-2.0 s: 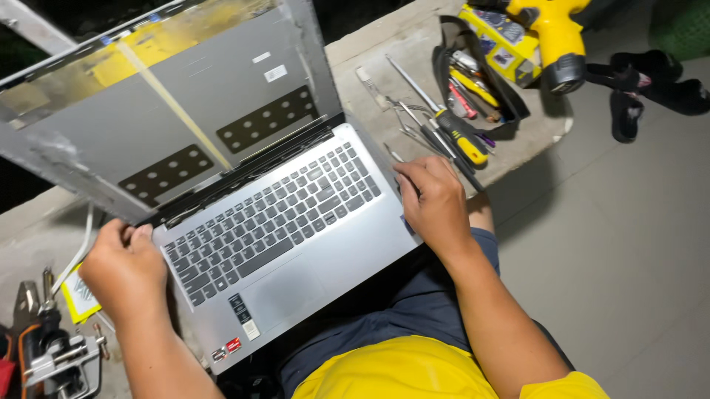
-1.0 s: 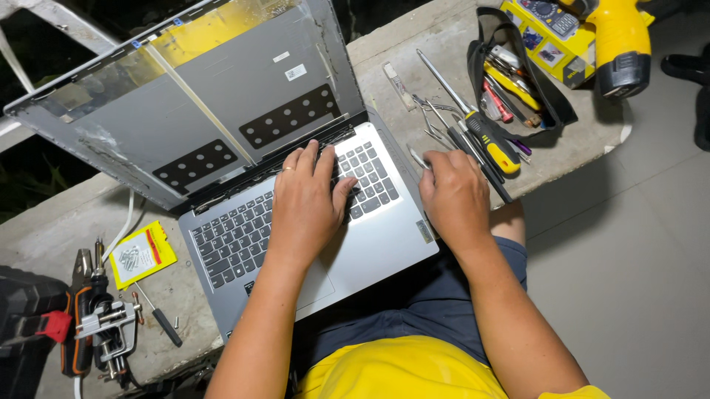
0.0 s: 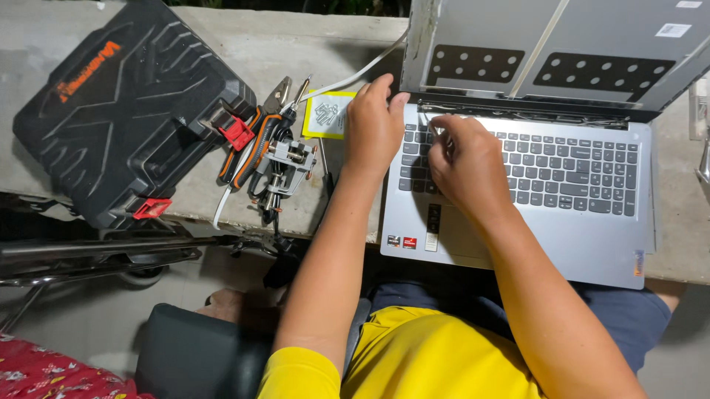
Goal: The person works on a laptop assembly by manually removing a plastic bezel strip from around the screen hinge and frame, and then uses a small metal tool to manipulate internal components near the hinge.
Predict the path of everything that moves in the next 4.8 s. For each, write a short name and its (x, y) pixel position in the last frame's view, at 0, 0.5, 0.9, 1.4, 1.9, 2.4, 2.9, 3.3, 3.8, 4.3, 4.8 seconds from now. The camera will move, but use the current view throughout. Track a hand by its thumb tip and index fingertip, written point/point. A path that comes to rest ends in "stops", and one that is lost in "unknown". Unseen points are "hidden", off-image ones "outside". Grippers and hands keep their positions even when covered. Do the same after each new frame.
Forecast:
slim metal craft knife: (436, 135) (445, 126) (433, 134) (459, 159) (449, 146) (447, 139) (442, 129) (446, 129) (441, 120) (446, 125) (439, 140)
left hand: (400, 95)/(391, 78) (404, 93)/(398, 91) stops
right hand: (441, 141)/(434, 124) (457, 145)/(435, 123) (446, 141)/(431, 123) (437, 142)/(439, 146) (434, 130)/(443, 117) (433, 128)/(429, 121) (432, 120)/(428, 117) (434, 121)/(429, 115) (429, 110)/(423, 110) (423, 111)/(432, 116) (419, 122)/(425, 130)

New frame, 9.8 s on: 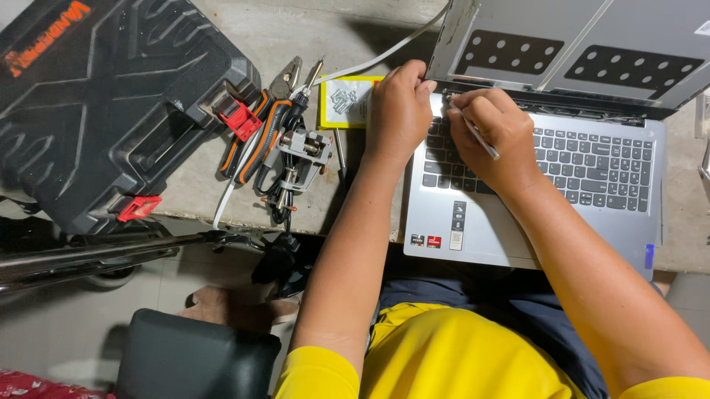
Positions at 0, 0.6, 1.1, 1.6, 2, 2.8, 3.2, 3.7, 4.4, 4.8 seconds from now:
slim metal craft knife: (474, 131) (552, 143) (631, 166) (679, 146) outside (679, 214) stops
left hand: (427, 84)/(424, 86) (432, 84)/(423, 83) (428, 89)/(437, 93) (438, 93)/(449, 87) (440, 90)/(451, 87) (437, 82)/(441, 78) (434, 78)/(427, 86) (440, 84)/(432, 99) (444, 87)/(452, 76) (442, 88)/(450, 83)
right hand: (456, 108)/(466, 124) (522, 119)/(527, 119) (599, 145)/(595, 139) (659, 125)/(657, 114) outside/(702, 148) (664, 111)/(675, 115) (687, 106)/(693, 110) (667, 113)/(676, 114) (671, 116)/(677, 110) (675, 112)/(681, 109)

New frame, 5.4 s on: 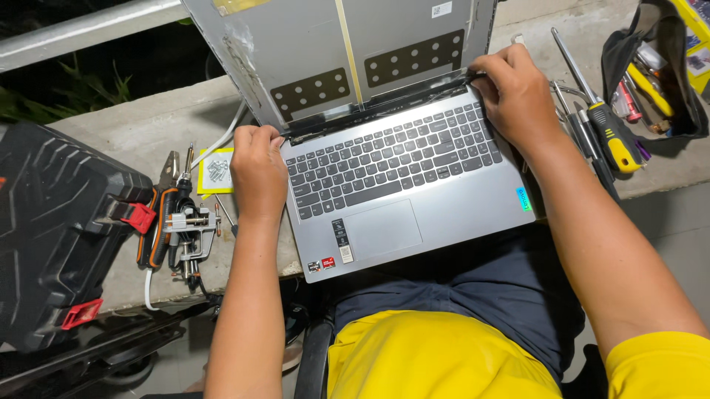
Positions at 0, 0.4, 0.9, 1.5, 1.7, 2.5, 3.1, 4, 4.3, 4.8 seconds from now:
long black plastic bezel strip: (373, 109) (373, 106) (374, 107) (376, 107) (373, 108) (396, 119) (396, 119) (393, 119) (393, 117) (392, 111)
left hand: (275, 141)/(278, 139) (275, 140)/(277, 137) (273, 136)/(275, 135) (269, 135)/(271, 133) (265, 138)/(269, 132) (284, 130)/(267, 114) (273, 112)/(282, 130) (286, 136)/(288, 129) (284, 137)/(286, 134) (280, 128)/(284, 124)
right hand: (480, 79)/(474, 69) (476, 68)/(473, 67) (477, 70)/(475, 69) (483, 74)/(480, 71) (488, 75)/(481, 66) (516, 92)/(520, 69) (519, 68)/(514, 81) (502, 96)/(505, 97) (499, 93)/(504, 92) (504, 96)/(500, 92)

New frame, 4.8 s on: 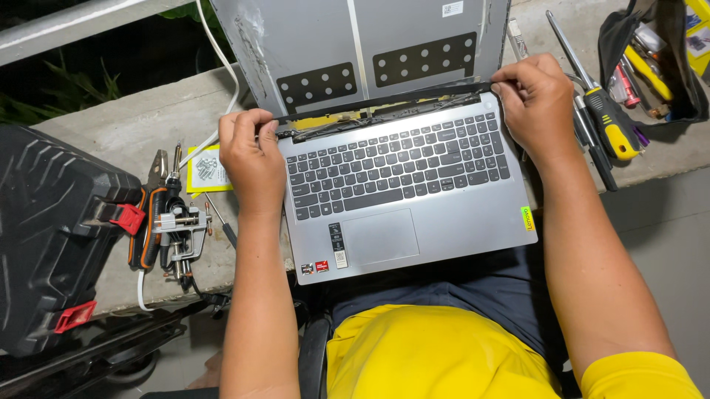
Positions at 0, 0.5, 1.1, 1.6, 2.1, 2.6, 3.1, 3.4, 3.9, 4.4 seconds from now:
long black plastic bezel strip: (383, 102) (394, 108) (393, 103) (425, 115) (444, 155) (438, 176) (441, 197) (467, 279) (515, 311) (518, 299)
left hand: (267, 123)/(271, 118) (283, 136)/(286, 131) (277, 135)/(279, 129) (305, 157)/(306, 149) (344, 214)/(343, 207) (343, 224)/(343, 211) (373, 251)/(376, 244) (390, 296)/(396, 293) (437, 300)/(444, 299) (434, 276)/(439, 274)
right hand: (498, 83)/(494, 79) (507, 81)/(507, 72) (515, 68)/(507, 58) (550, 67)/(558, 49) (542, 99)/(543, 78) (534, 119)/(527, 107) (466, 67)/(459, 46) outside outside outside

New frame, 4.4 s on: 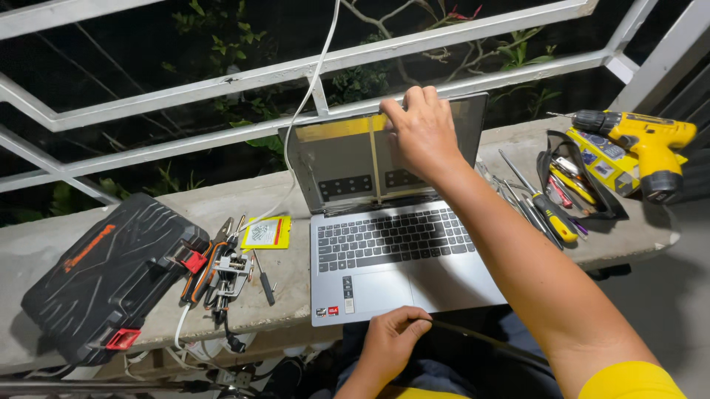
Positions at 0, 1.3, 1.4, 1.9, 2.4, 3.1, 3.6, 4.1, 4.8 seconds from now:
silver laptop: (393, 217) (408, 247) (408, 243) (410, 245) (404, 220) (379, 186) stops
slim metal craft knife: (496, 219) (496, 219) (496, 219) (496, 219) (496, 219) (496, 219) hidden hidden (459, 281)
long black plastic bezel strip: (499, 346) (453, 367) (445, 332) (444, 274) (443, 237) (404, 191) (415, 194) (479, 232) (477, 237)
left hand: (427, 323)/(431, 322) (333, 333)/(336, 329) (332, 322)/(336, 322) (333, 300)/(332, 295) (333, 267)/(332, 260) (318, 225)/(315, 219) (331, 237)/(332, 231) (387, 277)/(390, 271) (403, 285)/(409, 272)
right hand: (394, 130)/(389, 111) (540, 184)/(528, 196) (529, 228)/(515, 201) (470, 217)/(478, 212) (450, 202)/(482, 197) (432, 163)/(434, 165) (475, 195)/(477, 191) (481, 212)/(489, 213) (472, 303)/(464, 292)

